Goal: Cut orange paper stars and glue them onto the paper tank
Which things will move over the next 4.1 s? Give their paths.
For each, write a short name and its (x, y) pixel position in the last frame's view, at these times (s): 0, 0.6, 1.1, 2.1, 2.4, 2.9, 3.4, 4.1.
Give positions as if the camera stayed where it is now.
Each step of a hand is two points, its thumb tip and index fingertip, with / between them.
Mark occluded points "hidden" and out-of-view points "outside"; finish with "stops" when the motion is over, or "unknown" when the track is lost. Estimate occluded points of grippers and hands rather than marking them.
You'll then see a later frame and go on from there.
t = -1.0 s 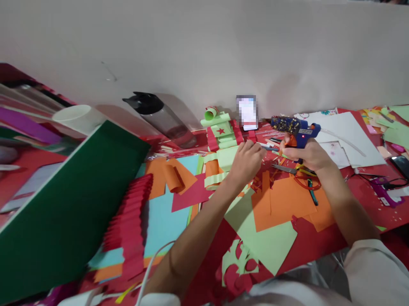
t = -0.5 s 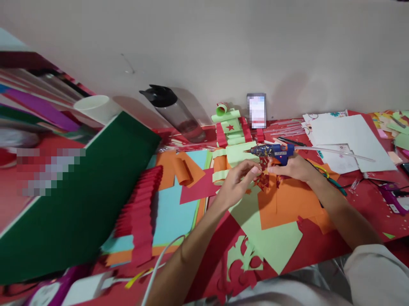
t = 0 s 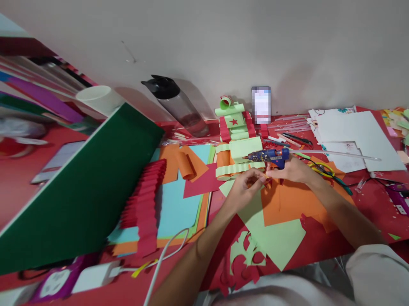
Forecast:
blue hot glue gun: (271, 156) (268, 161) (268, 162) (268, 163) (270, 158) (287, 142) (281, 168) (277, 172)
small orange paper star: hidden hidden hidden hidden (263, 179) (244, 168) (240, 165) (244, 167)
left hand: (268, 177)/(264, 182) (263, 177)/(262, 181) (263, 178)/(261, 183) (263, 181)/(262, 184) (262, 179)/(259, 183) (242, 168)/(239, 173) (237, 165)/(234, 170) (243, 168)/(239, 173)
right hand: (266, 174)/(269, 175) (266, 178)/(269, 177) (266, 177)/(268, 177) (267, 178)/(270, 179) (265, 175)/(269, 174) (286, 140)/(280, 153) (275, 180)/(278, 167) (270, 182)/(280, 172)

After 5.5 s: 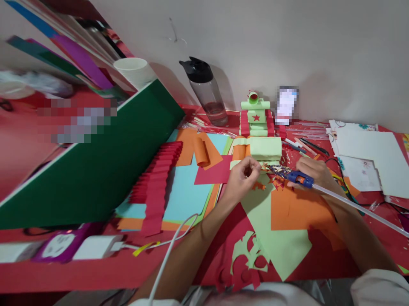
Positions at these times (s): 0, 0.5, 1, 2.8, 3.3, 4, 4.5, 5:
blue hot glue gun: (293, 176) (293, 177) (294, 176) hidden hidden (293, 175) (298, 172) (318, 160)

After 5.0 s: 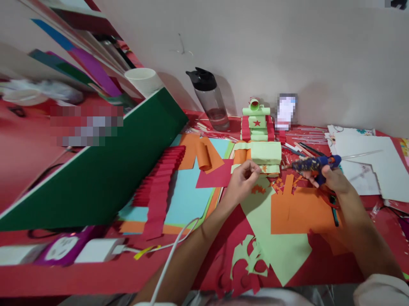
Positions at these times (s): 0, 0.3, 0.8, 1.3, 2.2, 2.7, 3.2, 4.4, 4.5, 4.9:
blue hot glue gun: (316, 164) (325, 186) (330, 150) (314, 156) (369, 116) (330, 139) (316, 149) (320, 150) stops
small orange paper star: (264, 170) (265, 170) (257, 173) (240, 185) (241, 186) (244, 186) (244, 185) (237, 181) stops
left hand: (262, 170)/(257, 175) (262, 171)/(257, 176) (254, 172)/(249, 177) (237, 185)/(234, 191) (237, 187)/(234, 194) (240, 187)/(236, 193) (240, 187)/(236, 192) (231, 179)/(232, 185) stops
right hand: (320, 167)/(301, 174) (348, 200)/(321, 193) (331, 163)/(329, 163) (318, 165)/(323, 165) (372, 130)/(382, 127) (331, 149)/(338, 144) (320, 156)/(324, 150) (272, 164)/(268, 138) (271, 164)/(268, 137) (268, 158)/(269, 134)

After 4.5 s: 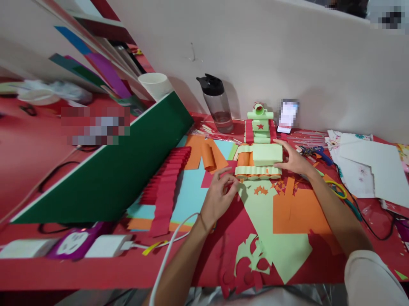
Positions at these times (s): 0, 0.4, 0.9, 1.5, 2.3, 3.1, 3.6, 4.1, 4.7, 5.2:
green and orange paper tank body: (259, 161) (260, 160) (266, 144) (309, 133) (305, 151) (308, 146) (314, 147) (314, 147) (312, 146) (311, 145)
small orange paper star: (241, 182) (240, 180) (241, 172) (267, 144) hidden hidden hidden hidden hidden (275, 148)
left hand: (236, 180)/(237, 187) (235, 178)/(236, 187) (236, 171)/(235, 178) (262, 145)/(260, 149) (264, 162)/(262, 163) (266, 154)/(265, 152) (266, 153)/(264, 153) (269, 156)/(268, 156) (272, 154)/(272, 155) (271, 143)/(266, 141)
right hand: (273, 165)/(271, 140) (271, 160)/(272, 137) (281, 165)/(289, 136) (318, 136)/(331, 113) (307, 145)/(314, 136) (313, 138)/(319, 132) (313, 139)/(320, 135) (314, 139)/(321, 134) (314, 140)/(321, 134) (320, 138)/(324, 131)

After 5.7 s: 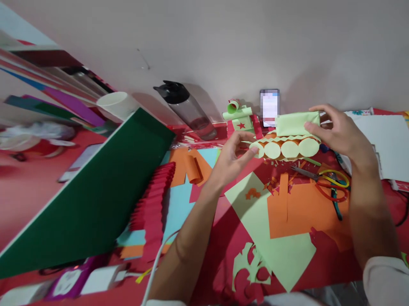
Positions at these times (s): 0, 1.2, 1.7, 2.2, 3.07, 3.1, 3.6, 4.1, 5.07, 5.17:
green and orange paper tank body: (288, 138) (282, 138) (277, 137) (273, 138) (258, 145) (258, 145) (260, 147) (260, 147) (264, 146) (266, 146)
left hand: (260, 146)/(254, 140) (249, 137)/(250, 136) (246, 136)/(240, 144) (261, 146)/(254, 141) (248, 193)/(253, 187) (249, 194)/(253, 188) (250, 194)/(249, 193) (249, 194)/(251, 193) unknown
right hand: (303, 124)/(307, 115) (307, 123)/(309, 113) (309, 121)/(311, 108) (308, 120)/(310, 107) (301, 126)/(303, 107) stops

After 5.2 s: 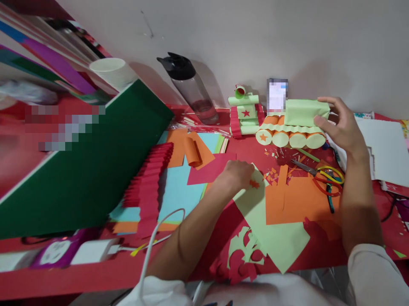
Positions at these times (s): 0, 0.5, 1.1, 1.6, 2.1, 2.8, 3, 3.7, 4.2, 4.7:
green and orange paper tank body: (294, 125) (298, 125) (300, 124) (278, 133) (251, 134) (247, 130) (248, 124) stops
small orange paper star: (263, 138) (265, 137) (265, 138) (248, 148) (226, 137) (228, 116) stops
small orange paper star: hidden hidden hidden (244, 179) hidden hidden hidden (265, 146) (269, 140) (271, 138)
left hand: (247, 189)/(250, 177) (248, 187)/(247, 180) (244, 185)/(243, 182) (237, 192)/(239, 190) (234, 177)/(226, 178) (234, 152)/(226, 152) (232, 148)/(229, 151) (268, 146)/(263, 148) (267, 139)/(267, 139) (270, 138)/(267, 139)
right hand: (312, 117)/(314, 101) (311, 119)/(315, 103) (312, 119)/(315, 102) (293, 126)/(295, 110) (279, 127)/(277, 126) (276, 118)/(275, 121) (280, 115)/(278, 117) (263, 147)/(266, 145) (271, 141)/(271, 139) (277, 139)/(272, 142)

